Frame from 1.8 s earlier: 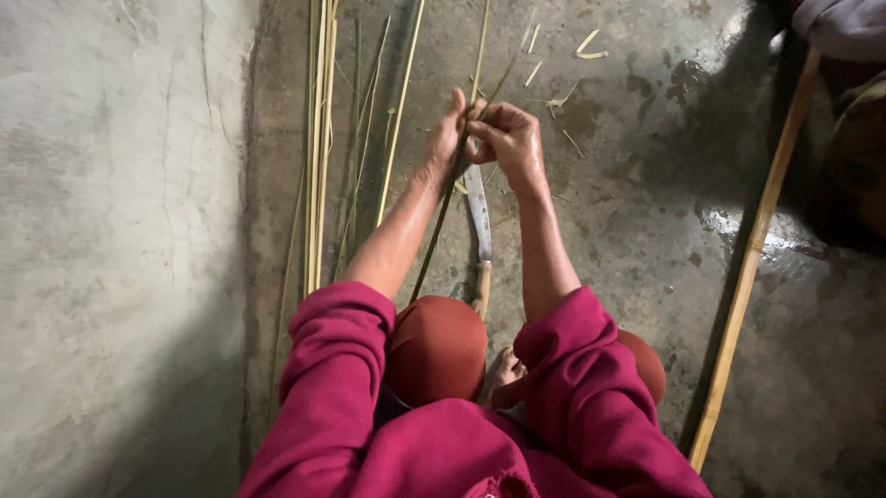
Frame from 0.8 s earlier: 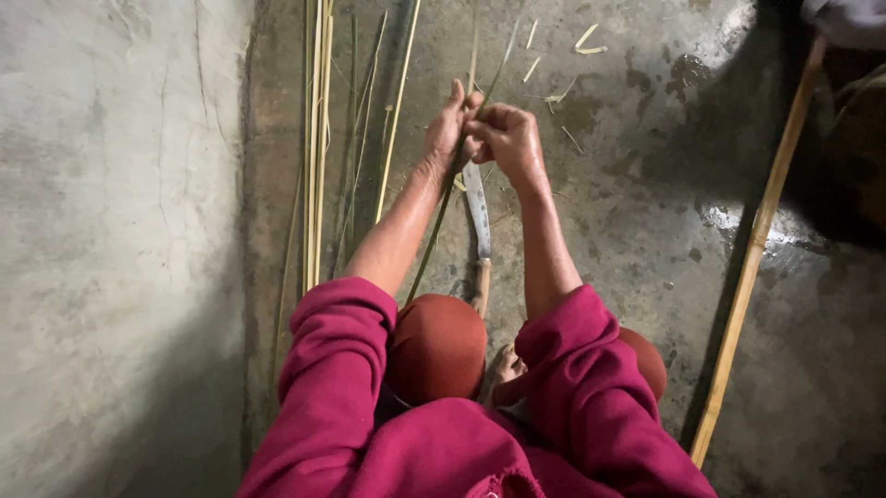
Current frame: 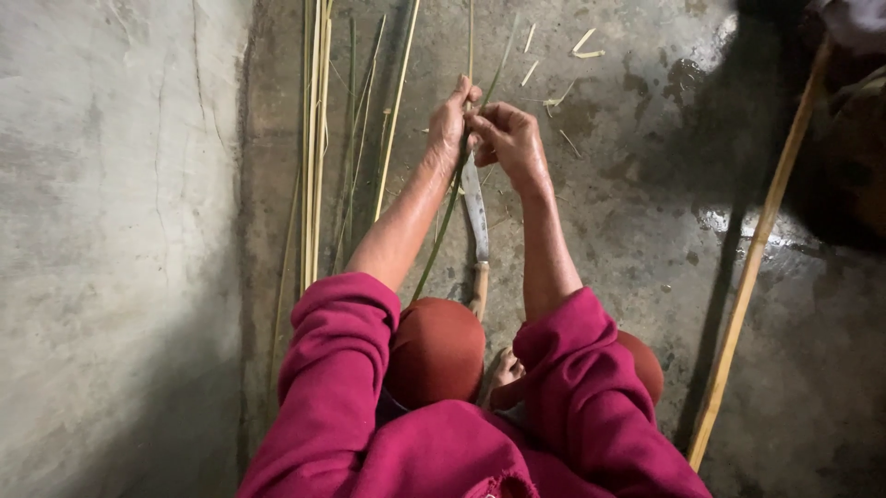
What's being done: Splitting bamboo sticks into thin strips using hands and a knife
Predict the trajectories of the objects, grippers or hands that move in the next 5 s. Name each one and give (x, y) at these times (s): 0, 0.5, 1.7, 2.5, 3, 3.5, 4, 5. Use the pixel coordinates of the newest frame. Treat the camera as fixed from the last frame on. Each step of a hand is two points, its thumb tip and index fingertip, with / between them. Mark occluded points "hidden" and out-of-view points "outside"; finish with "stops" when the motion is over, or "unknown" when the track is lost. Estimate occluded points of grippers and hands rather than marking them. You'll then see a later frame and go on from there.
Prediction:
thin bamboo strip: (467, 131) (472, 134) (462, 130) (465, 135) (471, 146) (476, 152) (483, 148) (486, 134)
left hand: (460, 77)/(474, 101) (462, 86)/(476, 105) (446, 88)/(461, 110) (457, 89)/(473, 114) (434, 102)/(462, 120) (435, 105)/(476, 129) (447, 90)/(480, 110) (472, 62)/(487, 103)
right hand: (473, 119)/(474, 126) (485, 106)/(485, 117) (472, 126)/(471, 126) (473, 110)/(464, 109) (504, 114)/(488, 118) (514, 114)/(501, 118) (519, 113)/(498, 115) (489, 116)/(492, 107)

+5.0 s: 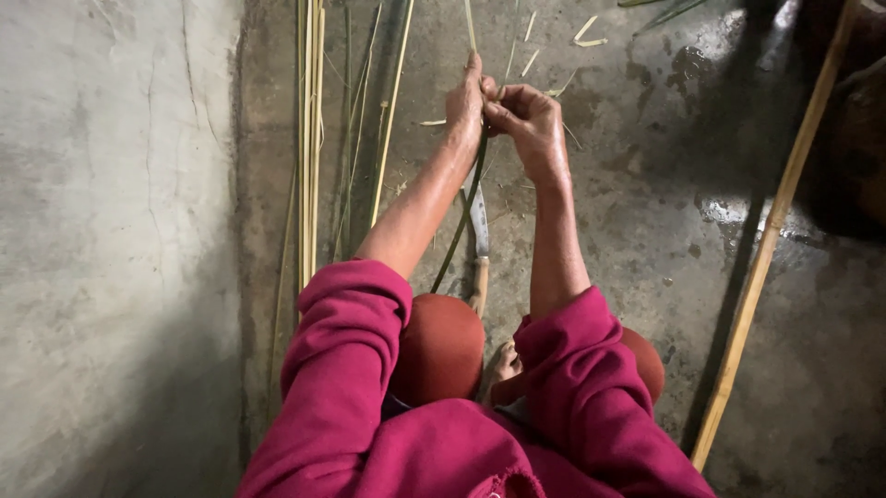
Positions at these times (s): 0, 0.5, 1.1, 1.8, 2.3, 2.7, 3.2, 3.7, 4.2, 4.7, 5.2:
thin bamboo strip: (485, 127) (478, 124) (471, 118) (464, 122) (471, 119) stops
left hand: (470, 53)/(485, 95) (458, 50)/(473, 93) (461, 59)/(472, 93) (453, 50)/(469, 84) (471, 71)/(501, 89) (470, 60)/(477, 95) (469, 70)/(496, 94) (466, 56)/(478, 90) (475, 58)/(488, 89) (466, 50)/(489, 77) (468, 63)/(481, 92)

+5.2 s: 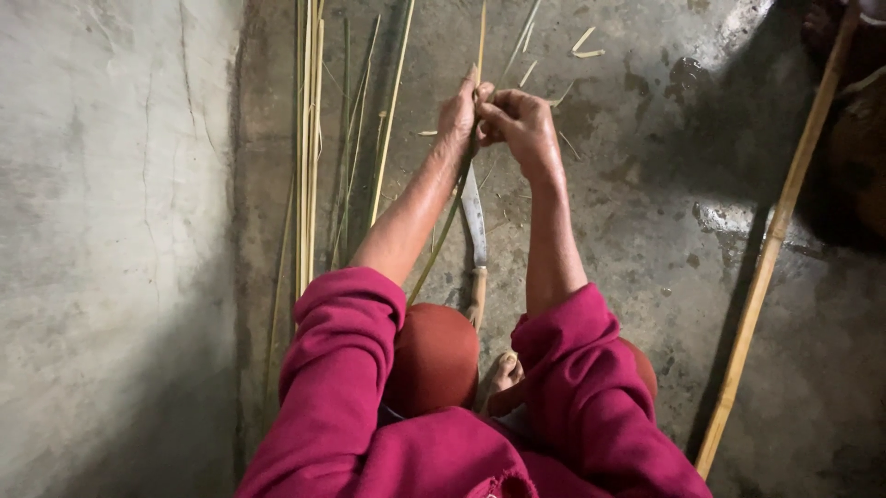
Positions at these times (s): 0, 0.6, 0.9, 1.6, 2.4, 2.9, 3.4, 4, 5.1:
left hand: (470, 70)/(483, 99) (475, 64)/(494, 96) (473, 75)/(500, 93) (475, 67)/(494, 90) (450, 69)/(469, 94) (459, 81)/(469, 110) (459, 74)/(485, 95) (460, 79)/(472, 109) (463, 67)/(480, 95)
right hand: (483, 109)/(482, 108) (490, 101)/(489, 95) (498, 98)/(497, 87) (506, 87)/(510, 73) (473, 119)/(477, 108) (480, 116)/(489, 110) (472, 123)/(479, 115) (474, 126)/(478, 126) (474, 119)/(473, 114)

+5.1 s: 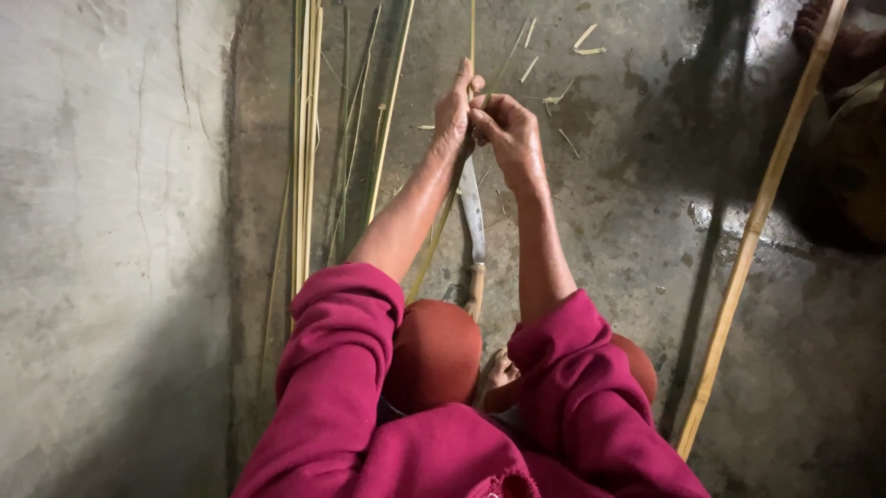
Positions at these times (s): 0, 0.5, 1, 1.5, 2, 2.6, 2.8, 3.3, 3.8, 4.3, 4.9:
thin bamboo strip: (469, 122) (477, 124) (468, 121) (478, 116) (488, 108) (488, 108) (488, 105) (482, 104) stops
left hand: (462, 62)/(479, 91) (471, 85)/(493, 104) (460, 68)/(479, 96) (473, 68)/(484, 100) (461, 57)/(488, 84) (475, 60)/(492, 85) (471, 57)/(489, 82) (460, 57)/(479, 88) (464, 78)/(492, 91) (461, 73)/(476, 98) (463, 71)/(484, 93)
right hand: (473, 115)/(472, 110) (488, 106)/(485, 108) (468, 138)/(470, 117) (489, 105)/(480, 96) (503, 82)/(493, 74) (496, 83)/(489, 78) (497, 84)/(492, 81) (488, 90)/(486, 85) (494, 95)/(499, 85) (491, 103)/(503, 83) (495, 100)/(506, 79)

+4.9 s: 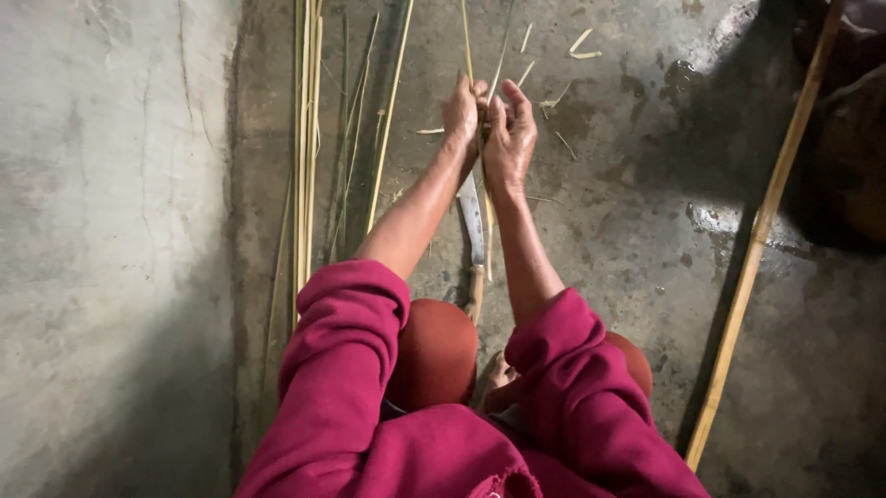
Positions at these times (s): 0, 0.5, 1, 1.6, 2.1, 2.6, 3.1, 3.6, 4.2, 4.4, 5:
thin bamboo strip: (476, 108) (475, 99) (475, 97) (468, 97) (482, 99) (474, 86) (465, 91) (481, 93) (433, 93) (438, 109) (416, 131)
left hand: (462, 76)/(484, 98) (462, 86)/(490, 105) (455, 67)/(483, 92) (454, 83)/(475, 106) (468, 81)/(492, 109) (462, 69)/(484, 100) (456, 96)/(478, 116) (462, 94)/(487, 118) (421, 102)/(448, 132) (435, 128)/(435, 148) (418, 182)/(422, 196)
right hand: (494, 104)/(505, 83) (492, 107)/(517, 78) (482, 113)/(507, 87) (490, 112)/(515, 87) (492, 113)/(513, 86) (485, 115)/(497, 94) (508, 110)/(534, 87) (507, 111)/(523, 89) (522, 111)/(547, 91) (441, 149)/(447, 144) (437, 157)/(438, 149)

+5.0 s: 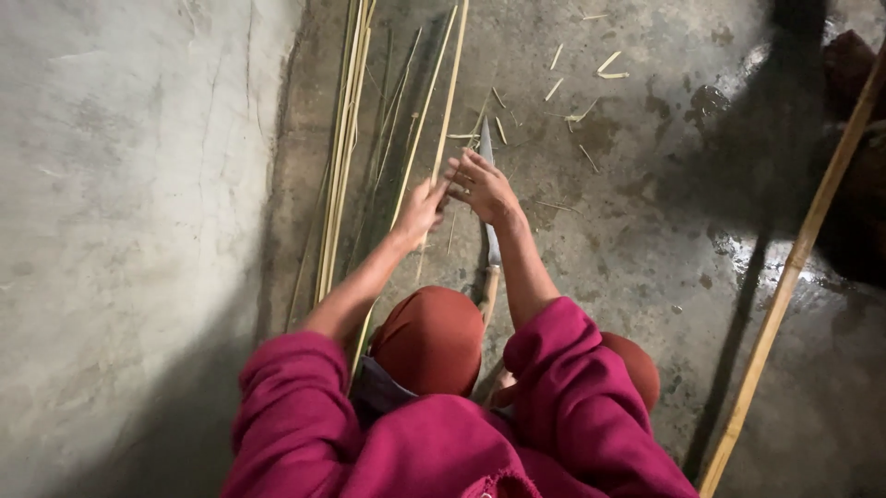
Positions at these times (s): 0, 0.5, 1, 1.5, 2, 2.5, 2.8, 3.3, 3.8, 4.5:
thin bamboo strip: (444, 131) (433, 176) (452, 173) (393, 183) (372, 145) hidden hidden hidden hidden hidden
long knife with wooden handle: (493, 241) (493, 241) (493, 241) (493, 241) (493, 241) (493, 241) (480, 217) (484, 216) (485, 218) (483, 177)
bundle of pale bamboo strips: (339, 169) (339, 169) (339, 169) (339, 169) (339, 169) (333, 184) (324, 187) (331, 184) (329, 182) (345, 182)
left hand: (443, 180)/(447, 194) (357, 369)/(358, 367) (295, 481)/(300, 489) (375, 237)/(369, 236) (382, 133)/(389, 137) (349, 274)/(349, 274) (341, 210)/(338, 210) (342, 213)/(338, 211) (326, 173)/(322, 179) (347, 189)/(342, 187)
right hand: (463, 157)/(464, 150) (435, 181)/(427, 196) (471, 144)/(463, 149) (371, 250)/(373, 247) (385, 272)/(386, 268) (500, 197)/(517, 190) (488, 227)/(506, 217) (489, 223)/(514, 219) (494, 232)/(505, 229) (498, 186)/(506, 184)

